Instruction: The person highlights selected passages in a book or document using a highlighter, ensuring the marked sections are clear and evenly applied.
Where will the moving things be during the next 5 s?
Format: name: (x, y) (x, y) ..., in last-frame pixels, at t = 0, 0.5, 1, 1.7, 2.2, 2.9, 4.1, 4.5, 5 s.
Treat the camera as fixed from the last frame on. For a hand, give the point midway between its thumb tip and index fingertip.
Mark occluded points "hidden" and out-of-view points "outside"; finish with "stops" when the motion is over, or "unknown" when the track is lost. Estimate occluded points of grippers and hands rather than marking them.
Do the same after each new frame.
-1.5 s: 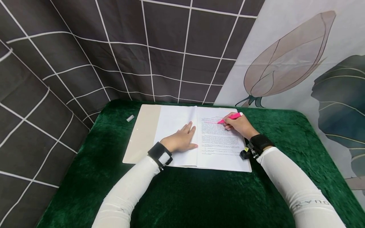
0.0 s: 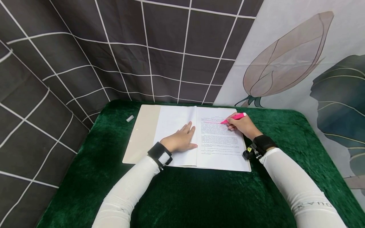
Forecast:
pink highlighter: (234, 118) (235, 119) (236, 119) (238, 119) (240, 119) (242, 119) (246, 120) stops
right hand: (230, 120) (231, 120) (232, 120) (234, 120) (235, 120) (237, 120) (241, 120) stops

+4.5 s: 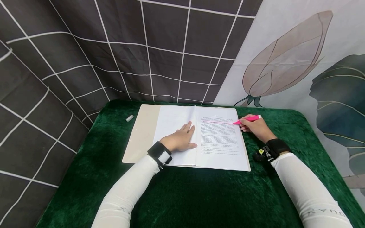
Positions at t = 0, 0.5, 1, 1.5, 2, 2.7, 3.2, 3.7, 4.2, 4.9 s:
pink highlighter: (248, 120) (248, 120) (247, 118) (224, 114) (214, 118) (213, 118) (213, 118) (214, 118) (215, 118) (217, 118)
right hand: (243, 120) (243, 120) (241, 117) (219, 114) (210, 118) (208, 119) (209, 119) (210, 119) stops

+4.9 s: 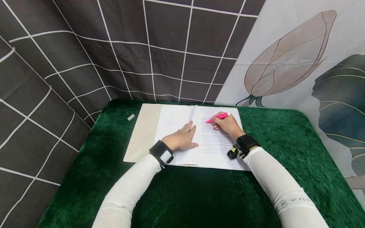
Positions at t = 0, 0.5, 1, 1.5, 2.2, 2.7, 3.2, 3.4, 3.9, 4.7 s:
pink highlighter: (218, 118) (220, 118) (221, 118) (222, 118) (224, 118) (225, 118) (227, 118) (228, 119) (230, 119) (232, 119)
right hand: (214, 119) (215, 119) (217, 119) (218, 119) (220, 119) (221, 120) (223, 120) (224, 120) (225, 120) (227, 120)

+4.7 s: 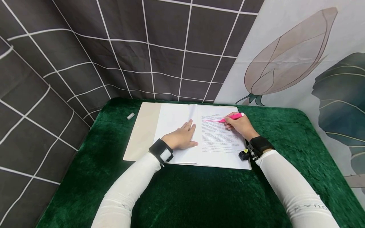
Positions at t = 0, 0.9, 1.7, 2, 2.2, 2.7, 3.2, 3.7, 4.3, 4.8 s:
pink highlighter: (232, 118) (234, 118) (237, 118) (238, 118) (239, 118) (241, 119) (243, 119) (245, 119) (247, 119) (248, 120)
right hand: (227, 119) (230, 119) (233, 119) (234, 119) (235, 119) (236, 119) (238, 119) (240, 119) (242, 119) (243, 119)

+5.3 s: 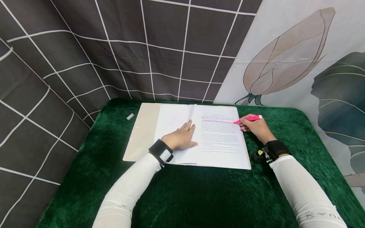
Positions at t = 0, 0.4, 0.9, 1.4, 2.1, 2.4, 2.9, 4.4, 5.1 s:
pink highlighter: (248, 120) (252, 118) (263, 122) (261, 129) stops
translucent highlighter cap: (130, 117) (130, 117) (130, 117) (130, 117) (130, 117) (130, 117) hidden hidden (140, 106)
right hand: (243, 119) (247, 117) (262, 118) (262, 124) (259, 125) stops

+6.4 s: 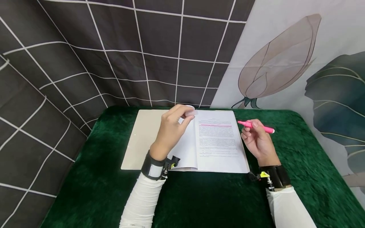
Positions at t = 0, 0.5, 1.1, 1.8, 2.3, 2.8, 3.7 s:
pink highlighter: (256, 127) (253, 118) (251, 123) (247, 125) (244, 126) (242, 127) (243, 123)
translucent highlighter cap: (190, 113) (207, 116) (214, 120) (221, 124) (224, 126) stops
left hand: (196, 114) (213, 117) (219, 120) (223, 123) (225, 126) stops
right hand: (254, 123) (248, 115) (243, 119) (237, 122) (235, 124) (233, 125) (234, 122)

